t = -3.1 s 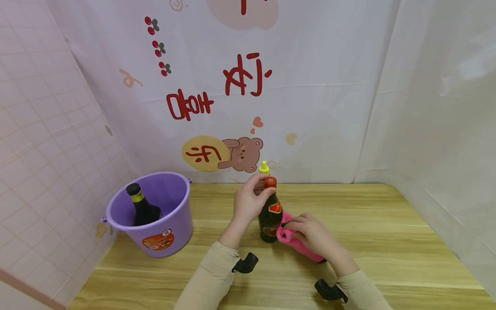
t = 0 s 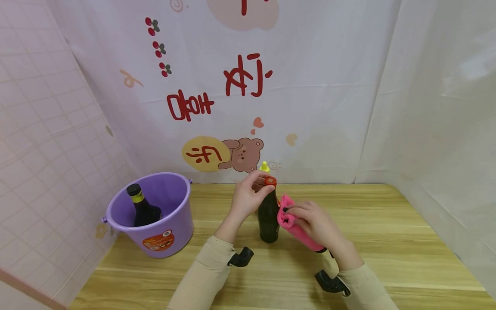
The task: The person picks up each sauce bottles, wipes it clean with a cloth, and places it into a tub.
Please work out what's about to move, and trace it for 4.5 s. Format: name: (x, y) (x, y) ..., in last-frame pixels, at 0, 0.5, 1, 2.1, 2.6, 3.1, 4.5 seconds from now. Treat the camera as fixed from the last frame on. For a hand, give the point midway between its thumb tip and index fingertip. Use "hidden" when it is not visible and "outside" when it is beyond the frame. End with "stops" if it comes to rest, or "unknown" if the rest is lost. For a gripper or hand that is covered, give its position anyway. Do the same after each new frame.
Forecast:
folded pink cloth: (298, 229) (298, 239) (296, 245) (305, 226) (293, 211) (296, 224) (294, 248)
right hand: (290, 219) (290, 229) (286, 237) (297, 218) (285, 202) (288, 214) (286, 242)

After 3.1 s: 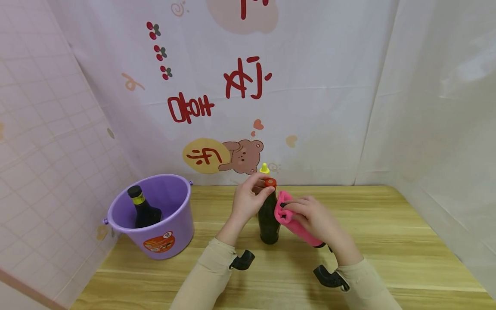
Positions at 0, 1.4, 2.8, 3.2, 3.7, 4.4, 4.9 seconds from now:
folded pink cloth: (295, 225) (294, 249) (308, 221) (293, 206) (290, 216) (297, 233) (295, 244)
right hand: (288, 215) (286, 243) (301, 211) (286, 197) (282, 206) (287, 222) (284, 235)

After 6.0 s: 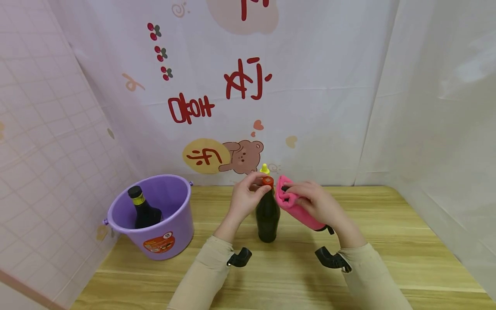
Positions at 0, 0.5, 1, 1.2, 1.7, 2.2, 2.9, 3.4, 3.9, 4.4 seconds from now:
folded pink cloth: (298, 210) (292, 207) (293, 217) (296, 222) (299, 233) (297, 242) (294, 247) (305, 244) (307, 227) (298, 207)
right hand: (290, 200) (283, 196) (283, 207) (286, 213) (289, 224) (286, 234) (285, 241) (296, 236) (298, 217) (290, 195)

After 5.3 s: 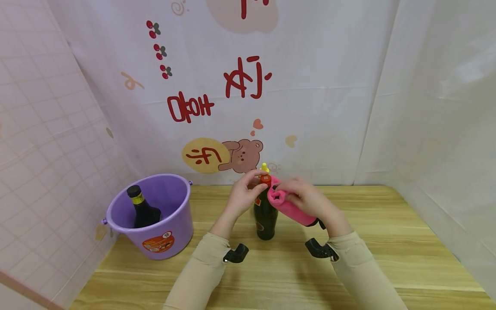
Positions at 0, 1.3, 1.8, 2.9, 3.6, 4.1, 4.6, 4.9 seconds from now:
folded pink cloth: (290, 208) (296, 235) (293, 243) (293, 205) (291, 217) (294, 226) (295, 235) (294, 240)
right hand: (280, 198) (285, 225) (282, 236) (284, 195) (281, 207) (285, 216) (285, 224) (283, 231)

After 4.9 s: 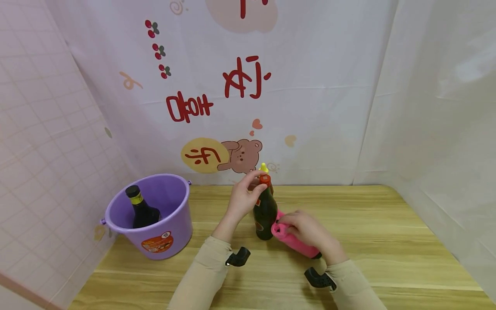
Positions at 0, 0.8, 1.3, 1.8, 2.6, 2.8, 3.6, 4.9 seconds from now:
dark glass sauce bottle with red cap: (265, 212) (265, 212) (265, 212) (265, 212) (264, 212) (261, 211) (221, 173) (161, 170)
folded pink cloth: (293, 240) (294, 246) (308, 235) (321, 230) (326, 228) stops
left hand: (267, 180) (267, 180) (268, 179) (268, 182) (267, 183) (263, 182) (212, 136) (141, 133)
right hand: (282, 231) (285, 238) (300, 225) (313, 219) (320, 216) stops

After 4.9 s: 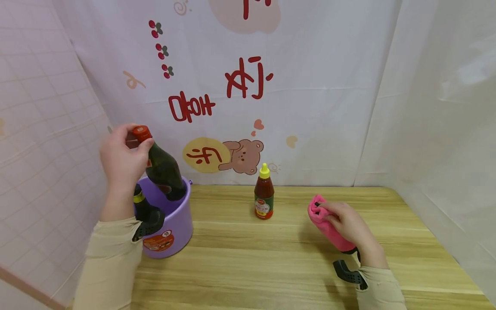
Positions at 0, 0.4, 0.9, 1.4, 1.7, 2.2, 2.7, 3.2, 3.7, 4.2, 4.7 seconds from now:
dark glass sauce bottle with red cap: (163, 169) (169, 180) (173, 189) stops
left hand: (144, 132) (151, 152) (159, 165) (162, 171) (163, 173) (159, 174) (161, 166) (164, 163) (165, 164) (184, 168) (222, 178)

